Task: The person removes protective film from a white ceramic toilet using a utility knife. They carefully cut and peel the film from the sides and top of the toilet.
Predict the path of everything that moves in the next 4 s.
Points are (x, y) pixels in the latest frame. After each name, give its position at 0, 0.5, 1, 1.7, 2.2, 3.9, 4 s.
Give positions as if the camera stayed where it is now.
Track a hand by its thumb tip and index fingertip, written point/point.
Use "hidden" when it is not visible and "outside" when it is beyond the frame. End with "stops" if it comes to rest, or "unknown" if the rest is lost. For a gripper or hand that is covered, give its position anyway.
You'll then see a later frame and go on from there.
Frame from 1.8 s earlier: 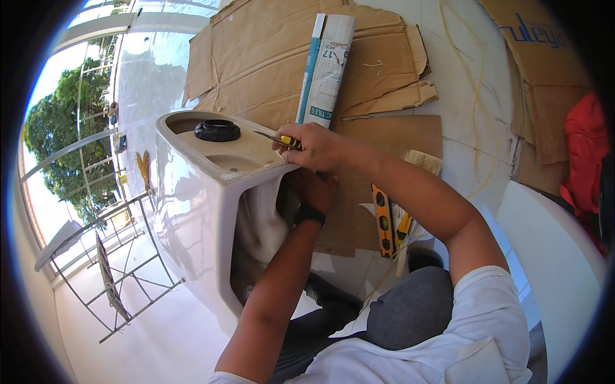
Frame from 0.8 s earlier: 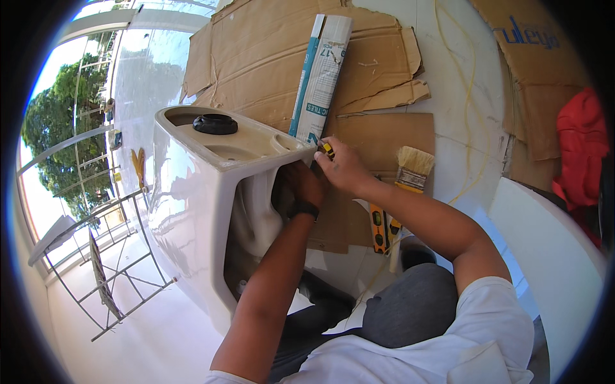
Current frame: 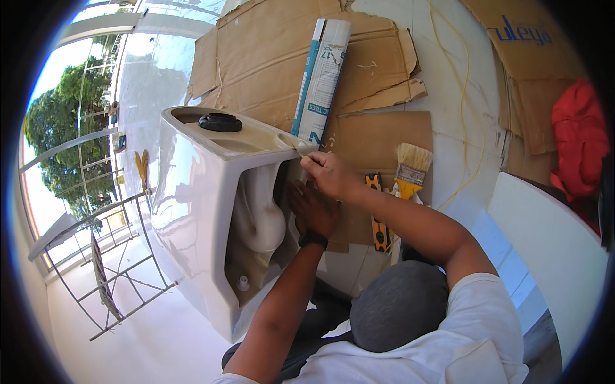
yellow and black utility knife: (324, 183) (333, 179) (333, 178) (337, 169) (340, 123) (277, 189) (271, 188)
left hand: (333, 200)/(298, 182) (337, 200)/(295, 182) (336, 200)/(295, 182) (335, 201)/(297, 181) (304, 192)/(299, 187) (218, 142)/(220, 128) (218, 143)/(220, 128)
right hand: (306, 159)/(310, 174) (316, 157)/(317, 168) (318, 157)/(320, 169) (325, 159)/(328, 168) (321, 113)/(328, 111) (264, 157)/(262, 164) (262, 156)/(261, 163)

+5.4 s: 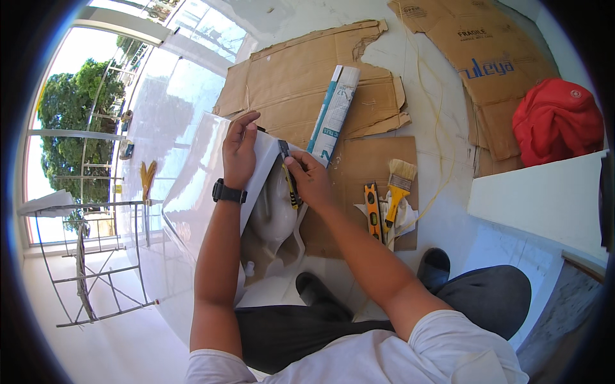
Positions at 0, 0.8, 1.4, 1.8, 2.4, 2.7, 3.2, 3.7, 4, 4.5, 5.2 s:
yellow and black utility knife: (289, 178) (307, 157) (305, 155) (303, 156) (328, 170) (310, 171) (302, 171) (319, 172) (325, 171) (351, 160) (345, 181)
left hand: (252, 125)/(257, 115) (277, 160)/(273, 112) (274, 158)/(271, 111) (272, 156)/(265, 108) (299, 186)/(298, 158) (274, 157)/(248, 125) (270, 163)/(259, 128) (274, 163)/(263, 125) (274, 163)/(263, 124) (294, 153)/(297, 145) (276, 164)/(263, 126)
right hand: (287, 160)/(286, 157) (293, 148)/(299, 149) (291, 148)/(298, 148) (289, 148)/(298, 149) (315, 151)/(321, 155) (293, 145)/(299, 153) (290, 143)/(293, 154) (300, 146)/(306, 154) (303, 144)/(307, 156) (350, 136)/(346, 142) (340, 169)/(343, 165)

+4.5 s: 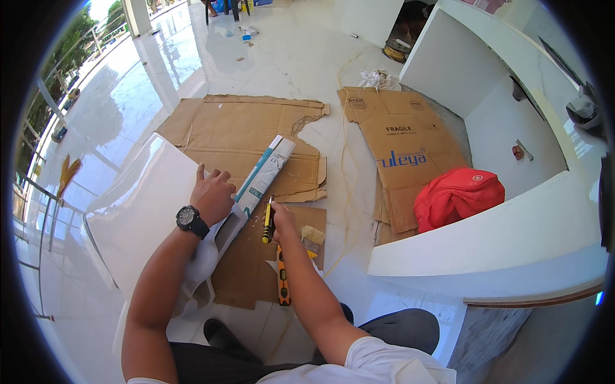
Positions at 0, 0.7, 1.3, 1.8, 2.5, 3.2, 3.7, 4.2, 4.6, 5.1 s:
yellow and black utility knife: (268, 221) (257, 239) (248, 227) (246, 226) (253, 234) (247, 179) (243, 175) (234, 171) (237, 176) (221, 165)
left hand: (227, 202)/(230, 196) (212, 207)/(210, 170) (209, 204)/(208, 169) (208, 203)/(209, 168) (213, 208)/(219, 177) (225, 200)/(182, 170) (225, 205)/(179, 172) (226, 207)/(179, 175) stops
right hand: (272, 199)/(268, 204) (254, 227)/(257, 225) (248, 231)/(248, 224) (248, 229)/(250, 220) (248, 226)/(250, 222) (244, 185)/(237, 180) (239, 180)/(233, 177) (234, 175)/(227, 172) (237, 178)/(231, 176) (221, 169)/(217, 166)

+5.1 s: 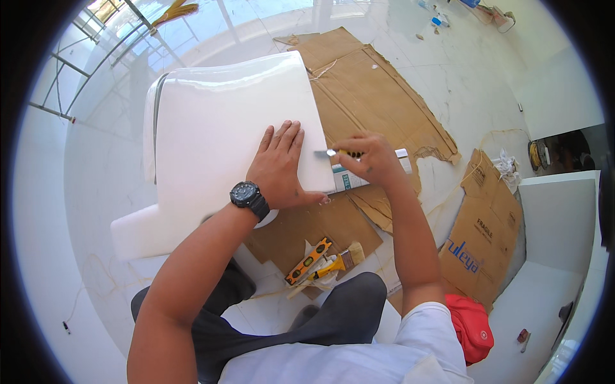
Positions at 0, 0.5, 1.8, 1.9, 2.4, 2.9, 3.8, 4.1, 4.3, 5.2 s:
yellow and black utility knife: (345, 153) (370, 175) (417, 186) (410, 184) (379, 137) (329, 75) (326, 76) (328, 81) (330, 81) (333, 94)
left hand: (323, 197)/(298, 128) (320, 189)/(298, 122) (330, 198)/(309, 131) (331, 197)/(309, 131) (315, 133)/(298, 110) (280, 86)/(270, 74) (276, 87)/(269, 76) (275, 87)/(268, 76) unknown
right hand: (342, 158)/(340, 149) (368, 174)/(366, 174) (416, 192)/(415, 181) (406, 189)/(408, 180) (379, 141)/(380, 132) (329, 78)/(335, 74) (327, 83)/(331, 78) (330, 87)/(334, 82) (330, 86)/(334, 82) (333, 98)/(337, 93)

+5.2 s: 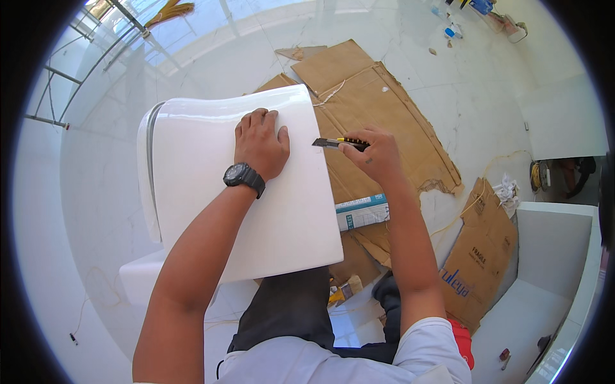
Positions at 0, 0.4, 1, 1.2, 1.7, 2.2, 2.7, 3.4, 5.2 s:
yellow and black utility knife: (343, 142) (345, 144) (350, 172) (347, 156) (359, 144) (348, 132) (341, 130) (325, 92) (315, 89)
right hand: (344, 148)/(348, 140) (343, 145)/(347, 135) (352, 175)/(354, 163) (346, 163)/(351, 151) (354, 151)/(358, 139) (345, 138)/(336, 129) (344, 135)/(332, 127) (327, 96)/(318, 89) (320, 94)/(311, 89)

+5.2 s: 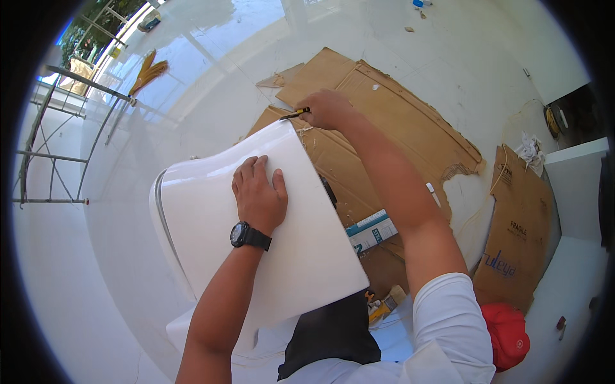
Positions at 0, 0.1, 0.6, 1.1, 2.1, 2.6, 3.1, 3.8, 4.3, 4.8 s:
yellow and black utility knife: (303, 111) (337, 114) (438, 216) (458, 219) (391, 235) (353, 212) (356, 210) (363, 219) (352, 188) (357, 234)
left hand: (278, 172)/(264, 157) (275, 169)/(262, 155) (281, 163)/(263, 142) (382, 163)/(374, 167) (287, 177)/(263, 155) (304, 184)/(272, 157) stops
right hand: (309, 115)/(299, 112) (328, 119)/(325, 114) (437, 223)/(436, 215) (452, 216)/(450, 212) (391, 244)/(383, 232) (358, 222)/(356, 213) (362, 224)/(361, 212) (366, 227)/(364, 215) (354, 199)/(354, 185) (364, 235)/(357, 224)

